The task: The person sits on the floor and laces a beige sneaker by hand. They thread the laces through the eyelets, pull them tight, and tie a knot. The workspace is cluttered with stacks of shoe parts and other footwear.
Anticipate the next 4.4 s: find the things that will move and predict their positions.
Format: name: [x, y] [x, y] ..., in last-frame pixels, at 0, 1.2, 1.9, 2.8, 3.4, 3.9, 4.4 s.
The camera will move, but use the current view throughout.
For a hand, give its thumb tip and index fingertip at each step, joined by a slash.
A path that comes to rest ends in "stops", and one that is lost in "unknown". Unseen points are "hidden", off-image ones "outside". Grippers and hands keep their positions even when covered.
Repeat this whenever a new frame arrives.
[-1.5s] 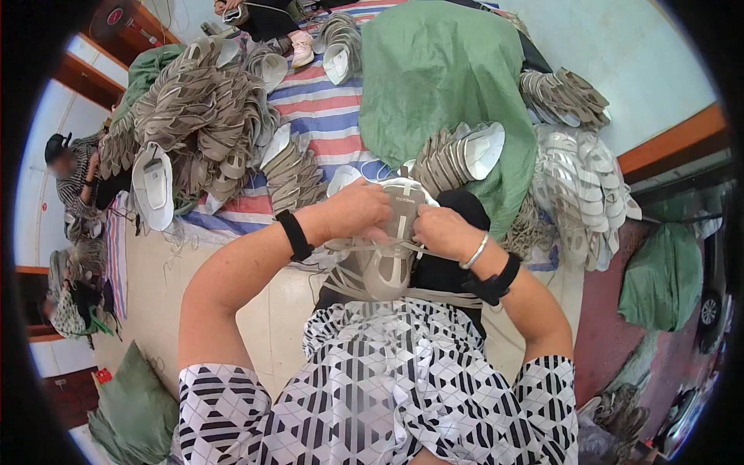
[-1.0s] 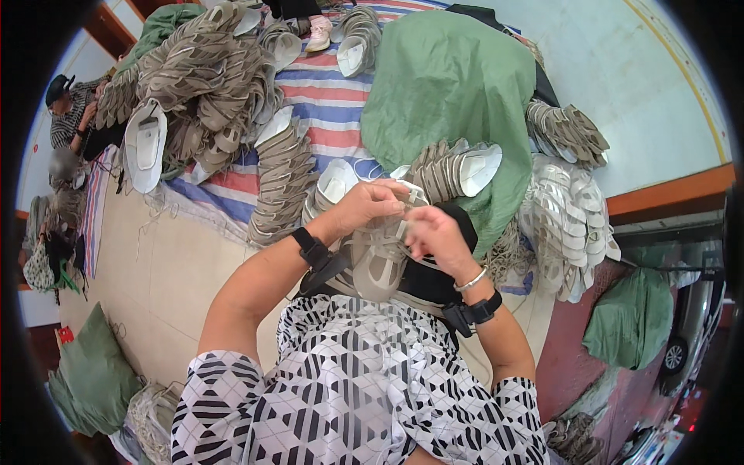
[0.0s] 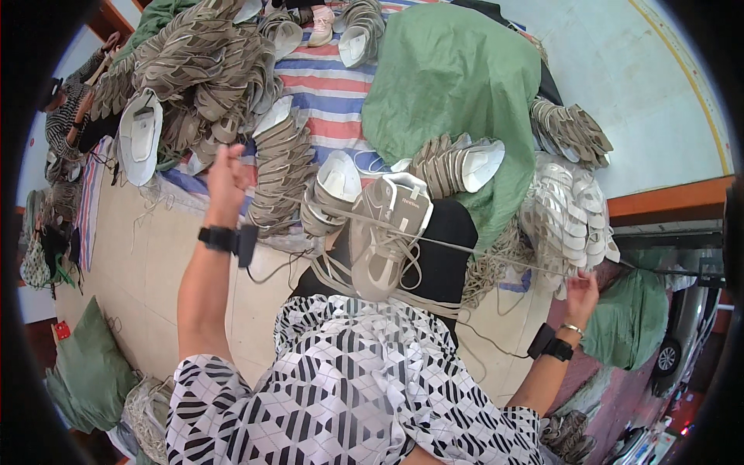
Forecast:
left hand: [222, 144]/[239, 152] [371, 229]/[364, 220] [281, 121]/[286, 128] [250, 133]/[258, 141] [269, 183]/[275, 189] [389, 225]/[393, 213] [364, 210]/[365, 210]
right hand: [590, 268]/[587, 269] [474, 240]/[471, 234] [430, 273]/[426, 272] [404, 249]/[410, 248] [512, 309]/[507, 308] [441, 225]/[439, 211] [421, 241]/[425, 242]

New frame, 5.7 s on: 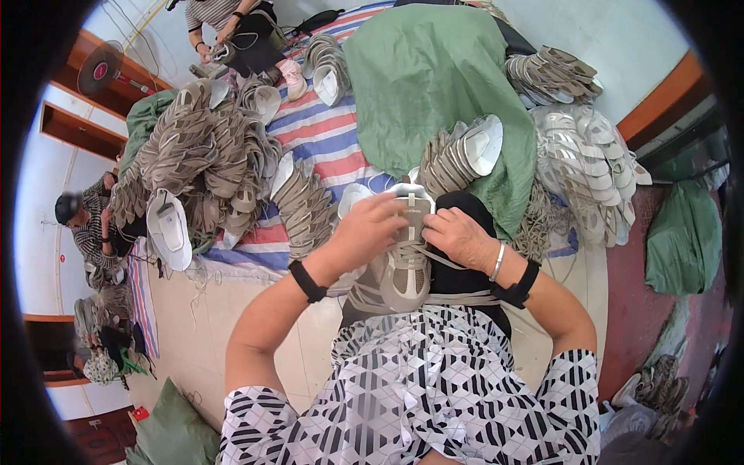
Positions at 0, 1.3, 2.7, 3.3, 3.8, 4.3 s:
beige shoelace: [408, 252] [414, 247] [426, 236] [422, 244] [428, 256] [412, 237]
left hand: [394, 240]/[398, 228] [392, 228]/[391, 222] [409, 232]/[409, 227] [421, 234]/[421, 225] [429, 255]/[431, 248] [405, 228]/[398, 221]
right hand: [436, 242]/[432, 236] [449, 215]/[442, 213] [451, 192]/[449, 195] [427, 208]/[428, 215] [426, 232]/[429, 227] [420, 222]/[425, 217]

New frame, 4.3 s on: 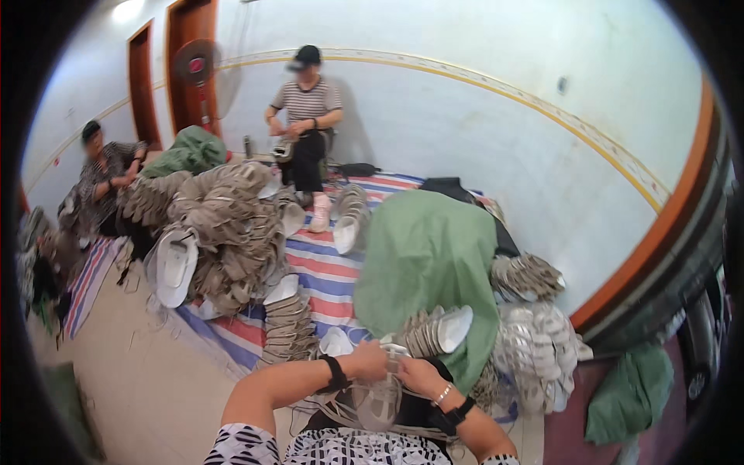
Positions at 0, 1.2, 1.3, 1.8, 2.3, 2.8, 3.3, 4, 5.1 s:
beige shoelace: [386, 381] [406, 387] [399, 388] [383, 378] [387, 383] [397, 381] [392, 386] [380, 383] [383, 387]
left hand: [383, 373]/[378, 367] [398, 373]/[394, 370] [385, 384]/[384, 390] [303, 312]/[312, 312] [243, 287]/[244, 282] [381, 376]/[394, 368] [364, 380]/[362, 363] [351, 350]/[353, 349] [324, 362]/[325, 352]
right hand: [397, 372]/[401, 370] [434, 357]/[432, 363] [424, 374]/[424, 389] [412, 387]/[415, 388] [535, 392]/[527, 402] [432, 380]/[431, 376] [456, 387]/[457, 390] [413, 390]/[409, 379] [498, 418]/[495, 418]

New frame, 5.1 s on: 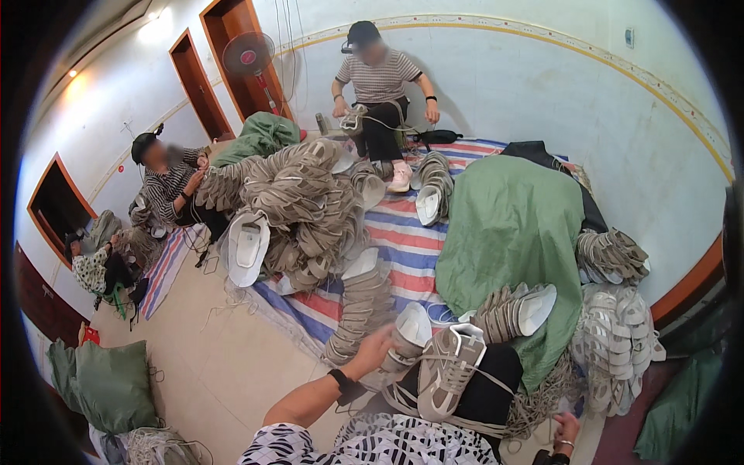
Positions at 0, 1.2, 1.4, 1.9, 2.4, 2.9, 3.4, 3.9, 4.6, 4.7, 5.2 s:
beige shoelace: [453, 369] [449, 374] [449, 374] [457, 369] [451, 372] [474, 371] [471, 373] [478, 368] [448, 370] [445, 372] [458, 363]
left hand: [394, 342]/[396, 331] [434, 356]/[430, 359] [436, 359]/[431, 363] [449, 355]/[450, 348] [439, 355]/[445, 352] [457, 359]/[467, 362] [460, 373]/[463, 364] [473, 361]/[469, 358] [429, 355]/[436, 346] [428, 354]/[434, 345] [448, 363]/[444, 355]
right hand: [564, 412]/[562, 411] [475, 371]/[476, 372] [476, 375]/[476, 376] [481, 365]/[482, 360] [472, 366]/[478, 367] [515, 326]/[512, 334] [493, 361]/[497, 366] [648, 300]/[638, 307] [456, 353]/[453, 349] [446, 355]/[445, 354] [527, 318]/[525, 323]

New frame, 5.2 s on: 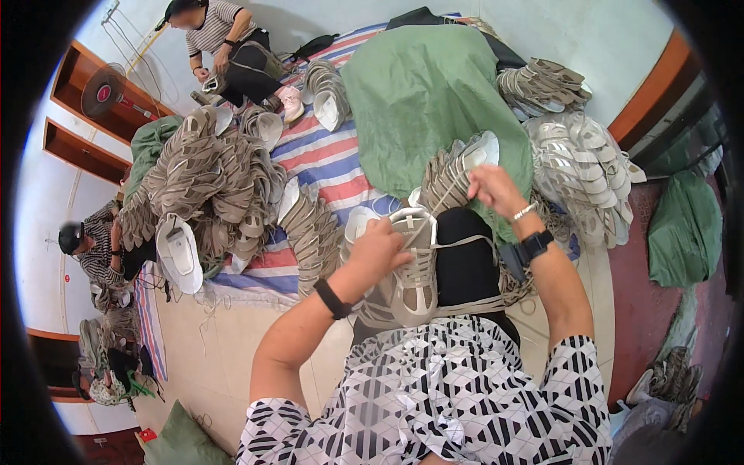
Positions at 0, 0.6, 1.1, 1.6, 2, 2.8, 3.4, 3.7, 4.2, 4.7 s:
beige sneaker upper: [413, 266] [412, 266] [423, 274] [412, 264] [402, 265] [410, 266] [407, 265] [411, 264] [413, 262] [398, 279]
beige shoelace: [417, 250] [423, 245] [477, 248] [417, 252] [407, 257] [413, 261] [412, 261] [415, 252] [417, 254] [405, 262]
left hand: [406, 254]/[397, 248] [402, 257]/[396, 252] [446, 233]/[462, 239] [242, 237]/[245, 238] [291, 230]/[296, 232] [375, 245]/[383, 249] [391, 248]/[388, 258] [397, 247]/[393, 245] [401, 248]/[399, 238] [403, 155]/[403, 158]
right hand: [471, 173]/[470, 179] [585, 129]/[585, 129] unknown

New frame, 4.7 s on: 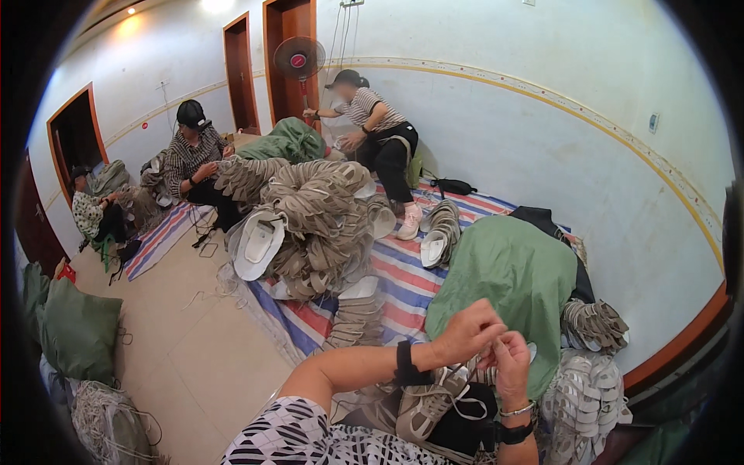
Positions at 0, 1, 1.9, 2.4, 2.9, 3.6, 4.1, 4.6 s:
left hand: [495, 332]/[492, 334] [407, 331]/[408, 339] [451, 382]/[452, 380] [400, 378]/[397, 380] [362, 285]/[365, 292] [422, 376]/[419, 378] [426, 376]/[423, 381] [429, 377]/[423, 386]
right hand: [490, 345]/[488, 346] [551, 400]/[544, 398] [465, 399]/[464, 402] [463, 397]/[465, 400] [462, 396]/[464, 392] [481, 360]/[480, 364] [455, 419]/[456, 414] [450, 412]/[456, 412]

